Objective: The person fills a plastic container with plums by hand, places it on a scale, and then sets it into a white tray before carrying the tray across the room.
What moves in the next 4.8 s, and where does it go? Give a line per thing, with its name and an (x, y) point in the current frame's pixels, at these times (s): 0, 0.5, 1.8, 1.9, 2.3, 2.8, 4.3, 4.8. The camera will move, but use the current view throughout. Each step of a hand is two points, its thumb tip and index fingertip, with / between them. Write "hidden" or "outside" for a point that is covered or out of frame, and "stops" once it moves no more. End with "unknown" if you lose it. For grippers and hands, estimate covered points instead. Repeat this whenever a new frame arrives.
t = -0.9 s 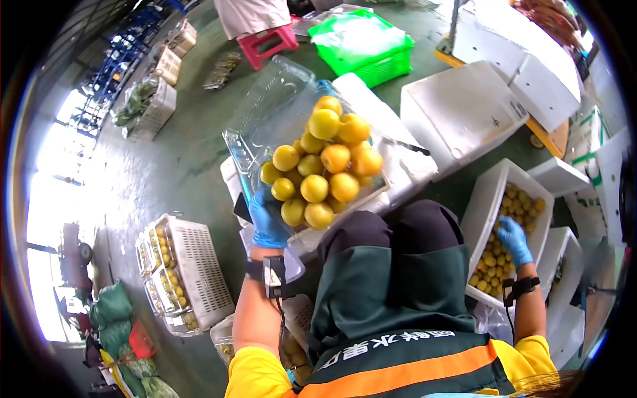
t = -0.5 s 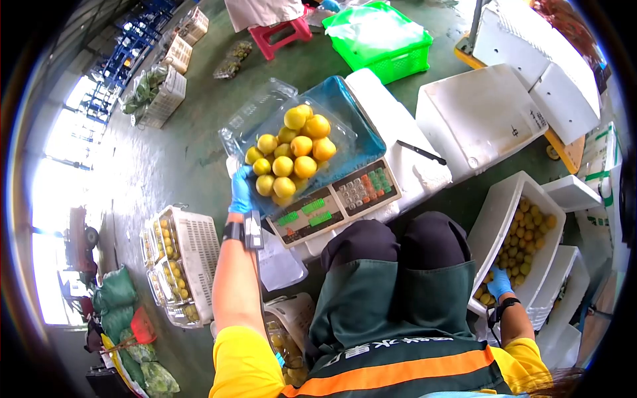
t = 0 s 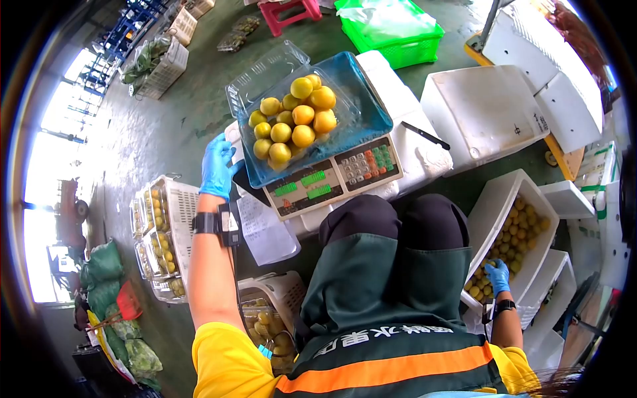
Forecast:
small yellow-green plum: hidden (498, 265) (540, 290) (536, 295) (525, 278) hidden hidden hidden
orange-yellow plum: (304, 136) (304, 136) (295, 129) (295, 129) (304, 128) (452, 229) hidden hidden
left hand: (225, 141)/(227, 132) (231, 146)/(228, 134) (296, 133)/(284, 121) (295, 134)/(284, 121) (306, 134)/(298, 124) (438, 246)/(446, 204) (250, 166)/(254, 163) (249, 170)/(256, 173)
right hand: (486, 265)/(488, 262) (496, 265)/(497, 258) (535, 295)/(545, 270) (523, 304)/(538, 282) (512, 281)/(526, 272) (514, 286)/(499, 220) (342, 116)/(340, 123) (342, 128)/(335, 136)

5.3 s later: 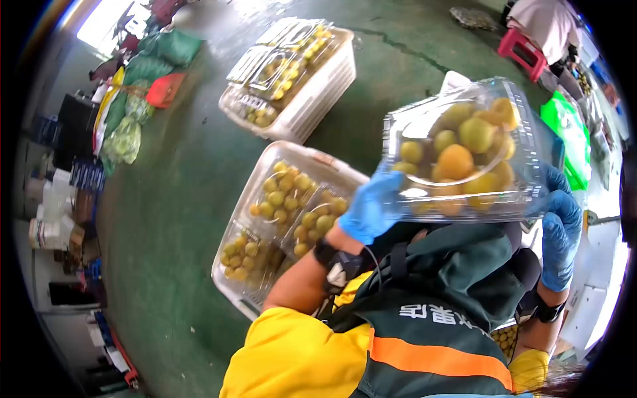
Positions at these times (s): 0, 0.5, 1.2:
clear plastic clamshell container of plums: (464, 154) (252, 277) (296, 287)
white plastic basket tray of packed plums: (287, 227) (287, 227) (293, 239)
left hand: (398, 174)/(411, 157) (232, 316)/(246, 299) (288, 330)/(301, 325)
right hand: (547, 218)/(536, 202) (440, 177)/(425, 173) (374, 204)/(383, 202)

